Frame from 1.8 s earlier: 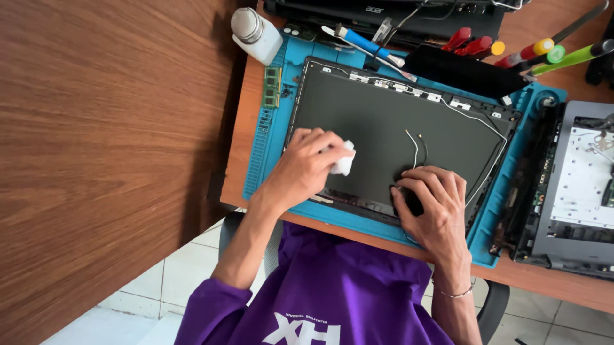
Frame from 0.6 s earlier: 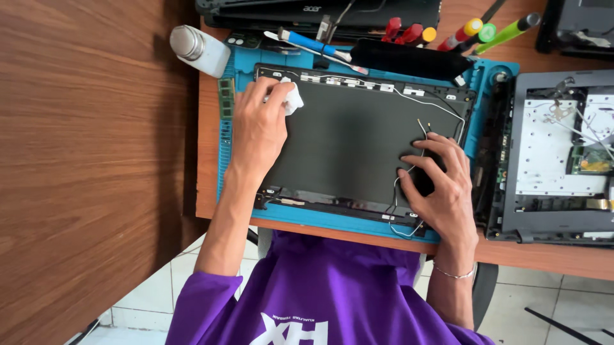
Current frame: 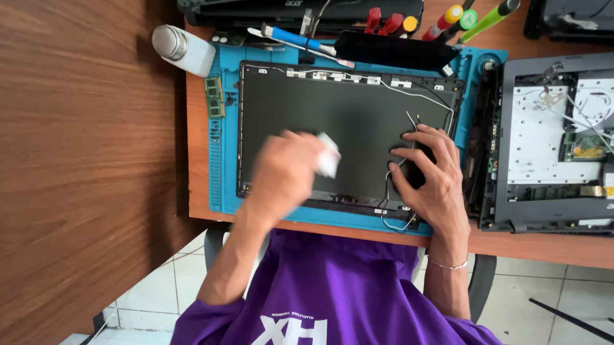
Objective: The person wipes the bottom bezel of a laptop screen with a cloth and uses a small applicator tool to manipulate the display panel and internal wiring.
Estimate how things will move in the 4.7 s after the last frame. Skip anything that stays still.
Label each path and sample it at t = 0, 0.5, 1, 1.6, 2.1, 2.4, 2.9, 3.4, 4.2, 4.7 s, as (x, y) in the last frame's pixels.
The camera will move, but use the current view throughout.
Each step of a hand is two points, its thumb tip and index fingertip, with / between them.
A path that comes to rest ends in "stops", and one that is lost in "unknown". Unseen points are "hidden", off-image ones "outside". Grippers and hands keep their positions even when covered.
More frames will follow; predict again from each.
white cleaning cloth: (326, 155) (338, 146) (296, 120) (367, 191) (304, 146) (352, 206) (338, 210) (318, 212) (322, 209) (338, 208)
left hand: (312, 159)/(320, 150) (329, 156)/(342, 144) (288, 131)/(296, 118) (362, 200)/(370, 196) (298, 154)/(305, 147) (343, 219)/(353, 214) (330, 220)/(336, 218) (321, 227)/(323, 210) (315, 213)/(323, 206) (331, 216)/(342, 214)
right hand: (393, 165)/(396, 154) (398, 163)/(396, 152) (409, 162)/(401, 149) stops

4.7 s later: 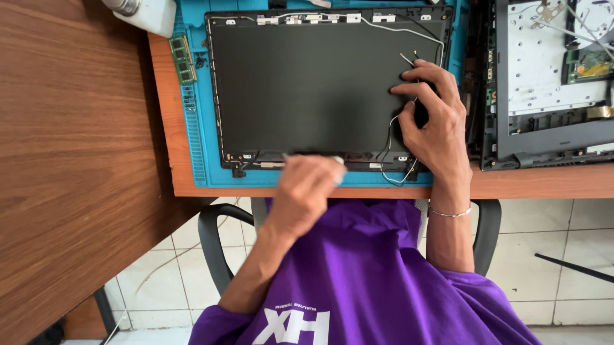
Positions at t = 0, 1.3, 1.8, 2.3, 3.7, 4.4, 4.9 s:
white cleaning cloth: (337, 168) (291, 46) (309, 16) (309, 16) outside outside outside
small blue-handled brush: outside outside outside outside (205, 20) (224, 36) (250, 91)
left hand: (330, 174)/(341, 170) (293, 42)/(290, 18) outside outside (198, 36)/(184, 24) (213, 50)/(202, 36) (247, 94)/(235, 87)
right hand: (410, 103)/(398, 91) (404, 99)/(394, 87) (355, 53)/(355, 11) (349, 46)/(346, 7) (290, 41)/outside (313, 49)/(305, 15) (352, 99)/(346, 70)

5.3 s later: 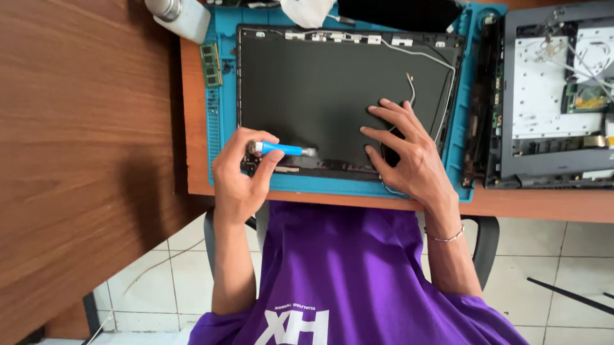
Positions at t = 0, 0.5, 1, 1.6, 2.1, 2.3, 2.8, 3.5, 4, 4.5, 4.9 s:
small blue-handled brush: (284, 149) (317, 181) (318, 188) (337, 190) (328, 191) (330, 190) (329, 183) (317, 181) (321, 181) stops
left hand: (282, 148)/(271, 142) (312, 180)/(306, 173) (319, 186)/(306, 182) (339, 191)/(326, 186) (330, 191)/(316, 188) (330, 190)/(317, 186) (328, 183)/(314, 180) (313, 179)/(303, 178) (314, 183)/(309, 174) (315, 179)/(308, 174) (301, 177)/(309, 173)
right hand: (370, 148)/(361, 131) (379, 167)/(366, 150) (380, 166)/(367, 148) (379, 163)/(368, 145) stops

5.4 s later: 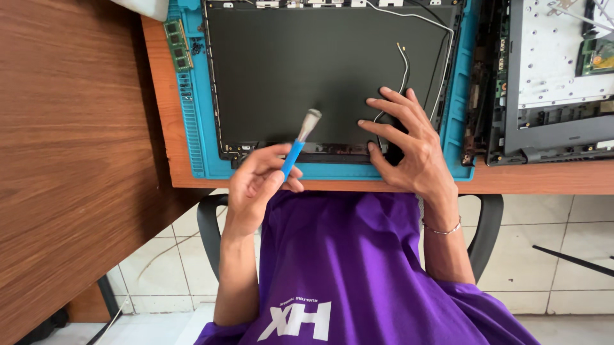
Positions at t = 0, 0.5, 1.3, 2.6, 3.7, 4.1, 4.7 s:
small blue-handled brush: (296, 149) (293, 149) (317, 169) (308, 167) (336, 168) (323, 165) (307, 166)
left hand: (278, 174)/(286, 152) (315, 170)/(314, 157) (335, 165)/(333, 158) (328, 160)/(325, 155) (343, 160)/(346, 156) (340, 163)/(338, 156) (325, 161)/(321, 154)

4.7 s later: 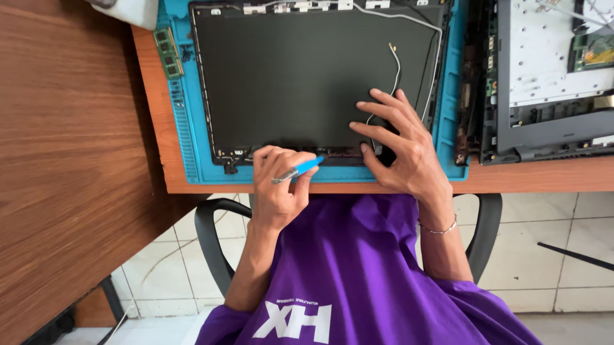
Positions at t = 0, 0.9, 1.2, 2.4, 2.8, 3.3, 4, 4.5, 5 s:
small blue-handled brush: (298, 170) (315, 177) (308, 177) (338, 183) (329, 173) (333, 167) (339, 170) (331, 170) (353, 155)
thin white and black antenna wires: (396, 81) (396, 81) (396, 81) (406, 81) (416, 87) (420, 89) (422, 91) (423, 89) (428, 91)
left hand: (317, 163)/(312, 157) (329, 171)/(323, 164) (326, 171)/(321, 165) (347, 174)/(348, 166) (344, 169)/(342, 164) (348, 164)/(346, 157) (355, 171)/(353, 164) (348, 164)/(345, 160) (372, 153)/(365, 149)
right hand: (367, 145)/(352, 128) (366, 146)/(352, 128) (365, 144)/(352, 127) (386, 139)/(357, 127) (402, 146)/(380, 150) (412, 149)/(392, 152) (414, 147)/(396, 153) (415, 147)/(397, 150) (417, 146)/(404, 152)

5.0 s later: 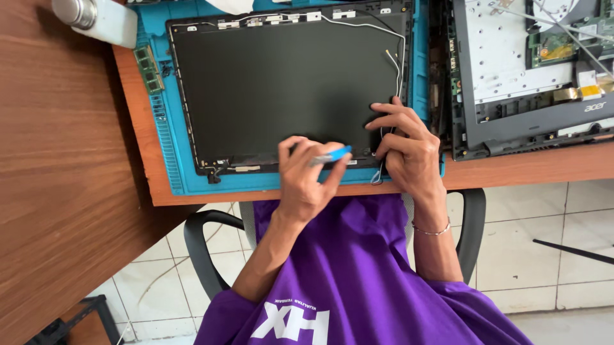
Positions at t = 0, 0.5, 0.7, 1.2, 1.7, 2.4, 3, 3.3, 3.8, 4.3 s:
small blue-handled brush: (331, 156) (346, 158) (332, 153) (348, 165) (344, 165) (338, 166) (325, 173) (314, 171) (241, 189) (169, 176)
thin white and black antenna wires: (397, 91) (396, 91) (396, 91) (400, 95) (401, 96) (402, 96) (399, 95) (397, 93) (395, 87) (378, 86)
left hand: (349, 154)/(341, 150) (360, 156)/(354, 151) (351, 152)/(344, 150) (363, 164)/(359, 157) (360, 164)/(355, 162) (352, 166)/(348, 164) (339, 170)/(335, 168) (329, 169)/(323, 167) (264, 177)/(257, 176) (172, 163)/(176, 147)
right hand: (394, 145)/(381, 151) (398, 145)/(388, 149) (400, 147)/(391, 152) (403, 154)/(389, 153) (413, 159)/(393, 156) (412, 160)/(393, 157) (398, 156)/(377, 152) (392, 154)/(372, 154) (383, 146)/(360, 135) (371, 143)/(366, 119)

